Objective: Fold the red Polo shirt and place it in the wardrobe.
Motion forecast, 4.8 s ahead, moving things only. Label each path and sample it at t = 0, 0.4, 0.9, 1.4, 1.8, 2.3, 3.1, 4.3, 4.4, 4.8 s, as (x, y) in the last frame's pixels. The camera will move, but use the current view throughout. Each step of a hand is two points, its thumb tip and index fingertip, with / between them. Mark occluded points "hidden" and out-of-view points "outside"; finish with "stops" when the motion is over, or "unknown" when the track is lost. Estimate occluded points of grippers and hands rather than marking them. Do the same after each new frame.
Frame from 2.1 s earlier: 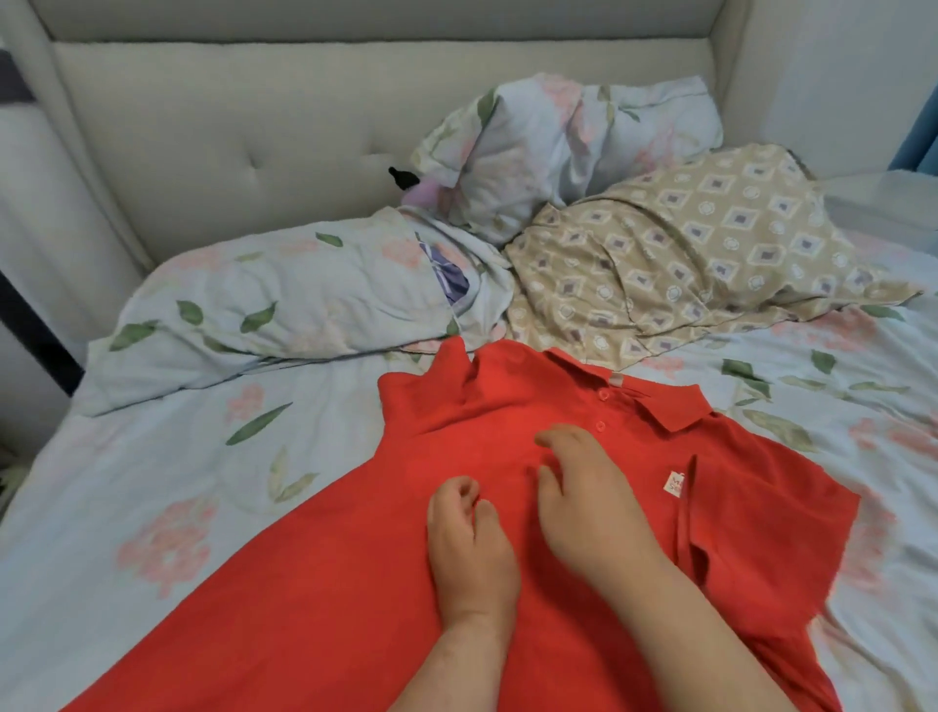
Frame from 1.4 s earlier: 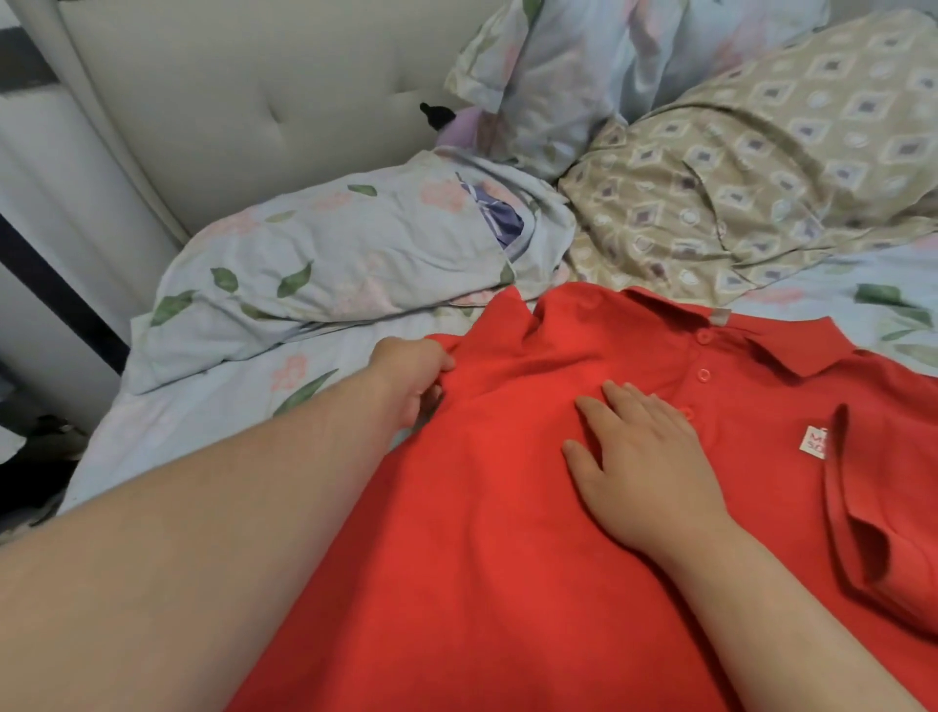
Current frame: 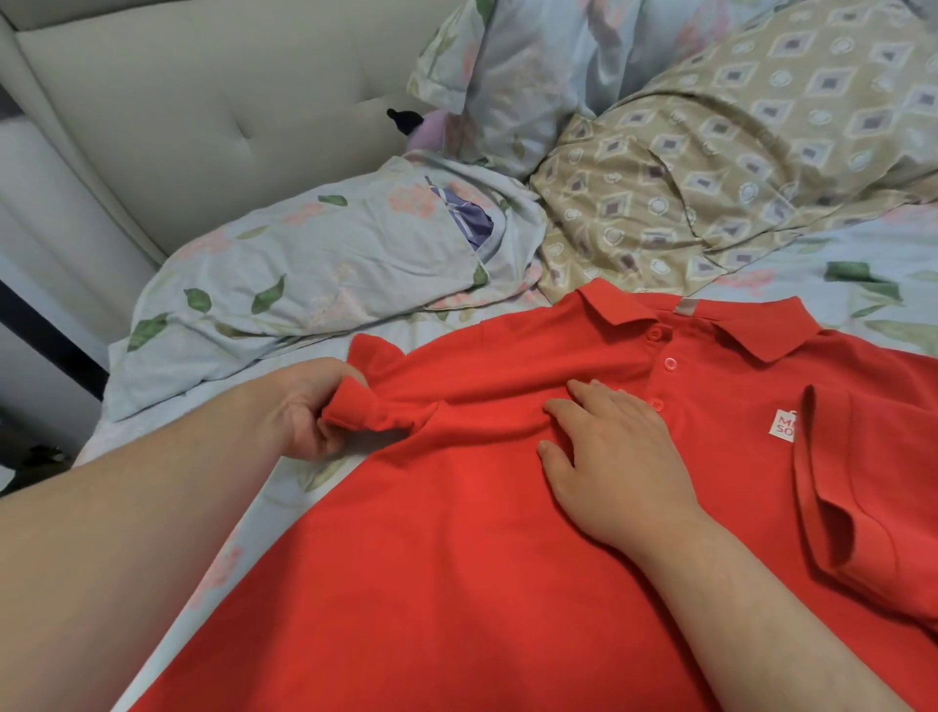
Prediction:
red polo shirt: (528, 573) (528, 583) (537, 593) (536, 587) (540, 591) (546, 588) (516, 600) outside outside (594, 675)
left hand: (371, 413)/(386, 411) (429, 270)/(430, 278) (455, 396)/(439, 381) (421, 481)/(418, 466) (484, 364)/(496, 361) (489, 347)/(479, 358) (405, 507)/(378, 441) outside outside/(39, 691) (98, 581)/(97, 507)
right hand: (541, 441)/(544, 400) (549, 435)/(551, 401) (532, 435)/(529, 402) (532, 432)/(528, 434) (478, 483)/(452, 445) (511, 451)/(481, 426) (506, 460)/(495, 446) unknown

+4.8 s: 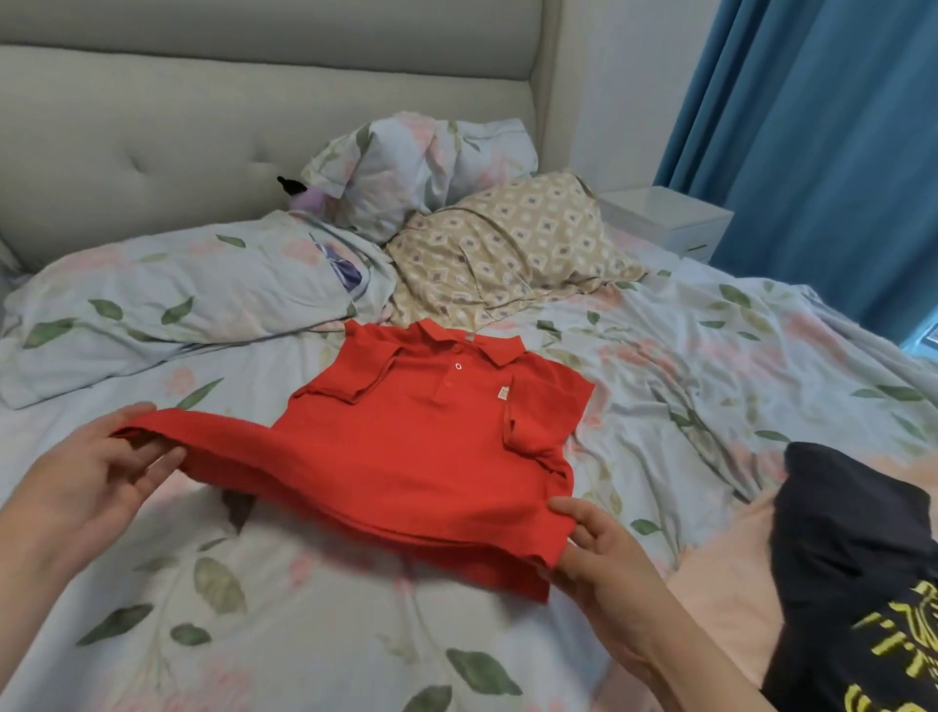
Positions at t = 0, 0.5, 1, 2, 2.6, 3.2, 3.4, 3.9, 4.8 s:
red polo shirt: (410, 455) (406, 432) (439, 405) (448, 405) (444, 390) (438, 338) (435, 282) (442, 297) (448, 384)
left hand: (152, 462)/(158, 420) (307, 322)/(311, 325) (363, 291)/(359, 303) (370, 324)/(357, 327) (332, 398)/(325, 405) (259, 332)/(274, 327) (245, 254)/(243, 221) (345, 244)/(340, 226) (399, 417)/(402, 392)
right hand: (542, 557)/(544, 511) (612, 446)/(594, 453) (595, 365)/(587, 383) (591, 382)/(591, 395) (559, 475)/(560, 494) (628, 418)/(617, 408) (670, 353)/(653, 339) (630, 296)/(621, 288) (543, 424)/(564, 437)

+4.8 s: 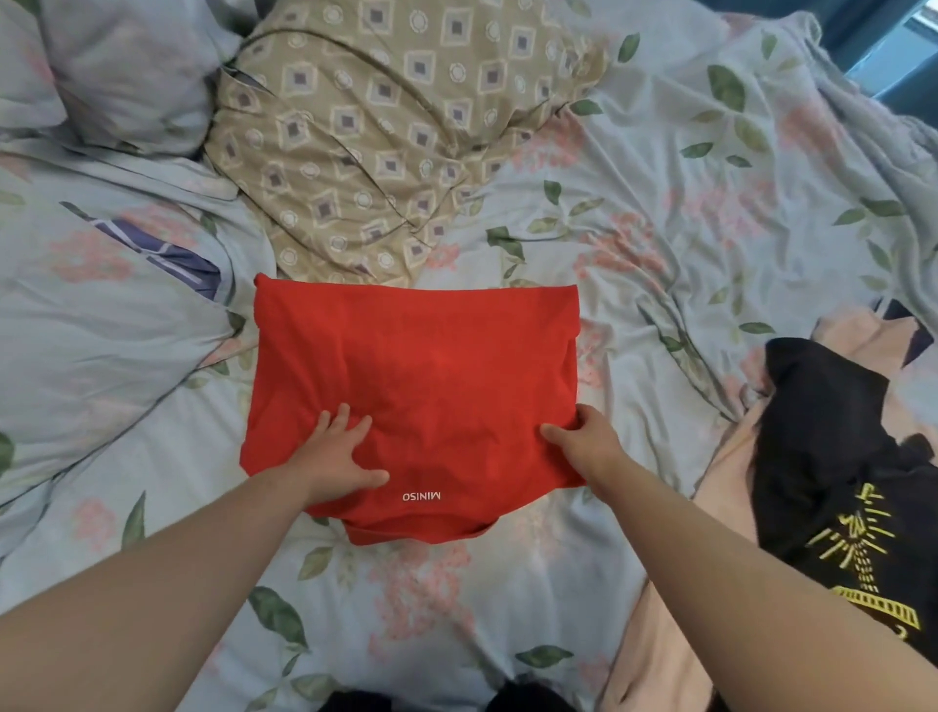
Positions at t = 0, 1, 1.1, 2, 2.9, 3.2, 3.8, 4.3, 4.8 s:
red polo shirt: (418, 396) (346, 427) (343, 417) (319, 393) (363, 580) (353, 513) (362, 501) (371, 501) (373, 500)
left hand: (386, 475)/(365, 412) (389, 383)/(387, 378) (371, 367)/(371, 375) (271, 369)/(263, 358) (293, 656)/(292, 641) (256, 550)/(276, 535) (311, 466)/(289, 485) (312, 472)/(294, 490) (312, 474)/(296, 493)
right hand: (542, 425)/(560, 413) (395, 489)/(377, 414) (379, 482)/(367, 401) (368, 440)/(377, 413) (446, 603)/(433, 603) (442, 516)/(425, 516) (391, 440)/(426, 448) (405, 448)/(434, 453) (407, 451)/(433, 458)

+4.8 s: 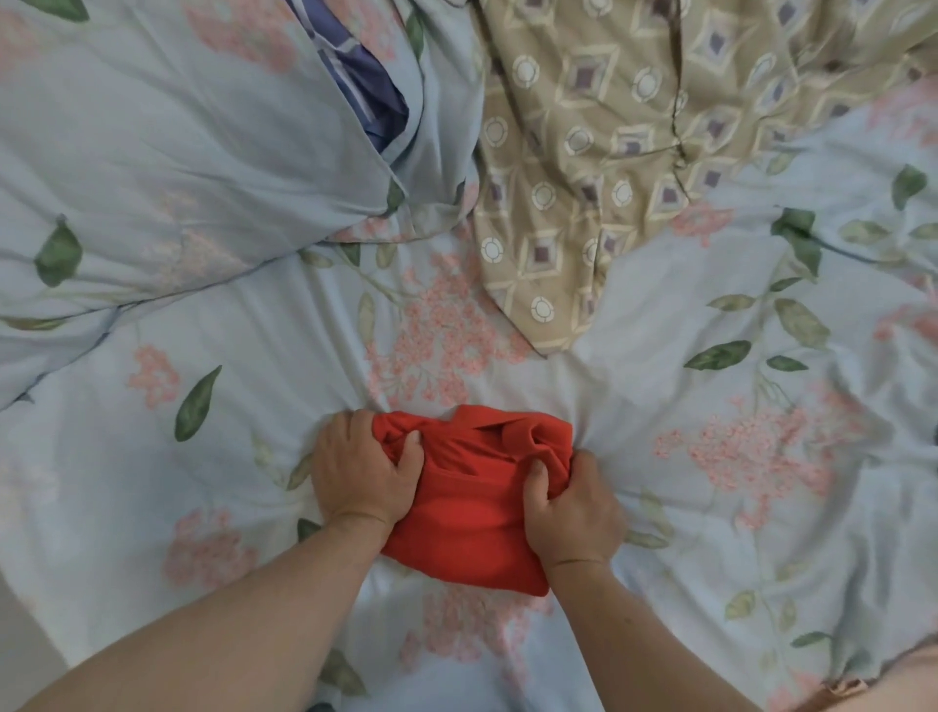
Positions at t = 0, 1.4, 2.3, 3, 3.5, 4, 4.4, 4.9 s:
red polo shirt: (472, 496) (465, 486) outside hidden hidden hidden hidden hidden
left hand: (410, 429)/(380, 437) (414, 429)/(381, 424) (222, 704)/(249, 683) unknown
right hand: (538, 461)/(561, 478) (546, 462)/(562, 478) outside unknown

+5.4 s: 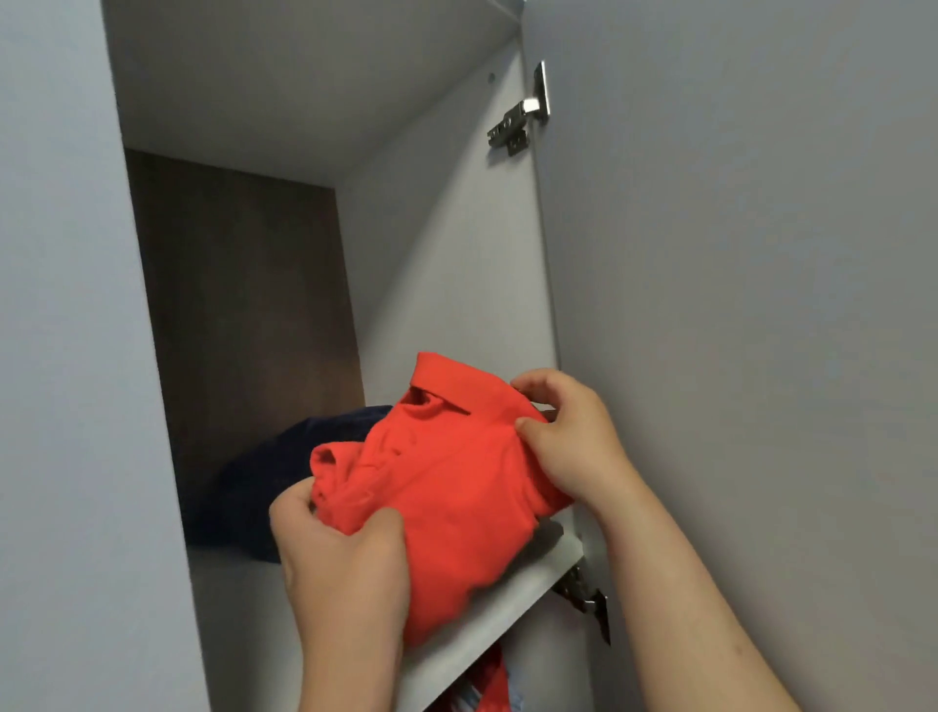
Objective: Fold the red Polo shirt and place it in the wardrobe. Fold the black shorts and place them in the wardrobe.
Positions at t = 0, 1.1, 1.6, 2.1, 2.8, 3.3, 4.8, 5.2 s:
red polo shirt: (440, 492) (433, 530) (424, 544) (424, 544) hidden hidden hidden hidden
left hand: (376, 515)/(330, 478) (484, 569)/(395, 491) unknown
right hand: (524, 425)/(505, 391) (483, 511)/(479, 491) (563, 643)/(584, 565) unknown

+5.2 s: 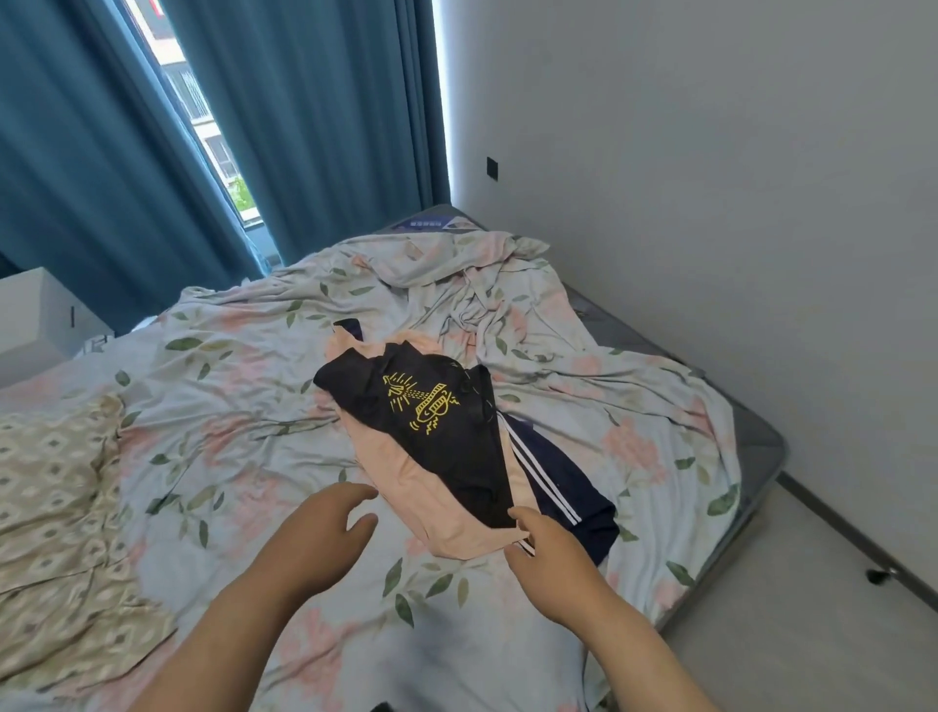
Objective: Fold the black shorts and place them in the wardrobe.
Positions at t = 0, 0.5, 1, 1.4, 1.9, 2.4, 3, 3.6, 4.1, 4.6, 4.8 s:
black shorts with yellow print: (425, 414) (425, 414) (425, 414) (425, 414) (423, 409) (414, 424) (340, 563) (304, 525) (235, 566) (264, 513) (278, 507)
left hand: (374, 505)/(377, 481) (423, 440)/(425, 425) (436, 437)/(426, 413) (434, 437)/(425, 412) (433, 433)/(426, 410) (417, 430)/(410, 422) (336, 505)/(353, 475) (281, 438)/(297, 418) (140, 504)/(189, 458) (160, 430)/(183, 402) (165, 421)/(187, 392)
right hand: (508, 541)/(506, 501) (495, 470)/(500, 447) (459, 414)/(485, 403) (464, 419)/(484, 411) (466, 418)/(485, 407) (448, 433)/(437, 426) (355, 473)/(326, 489) (299, 598)/(275, 555) (360, 561)/(384, 501) (341, 588)/(351, 563) (384, 549)/(386, 561)

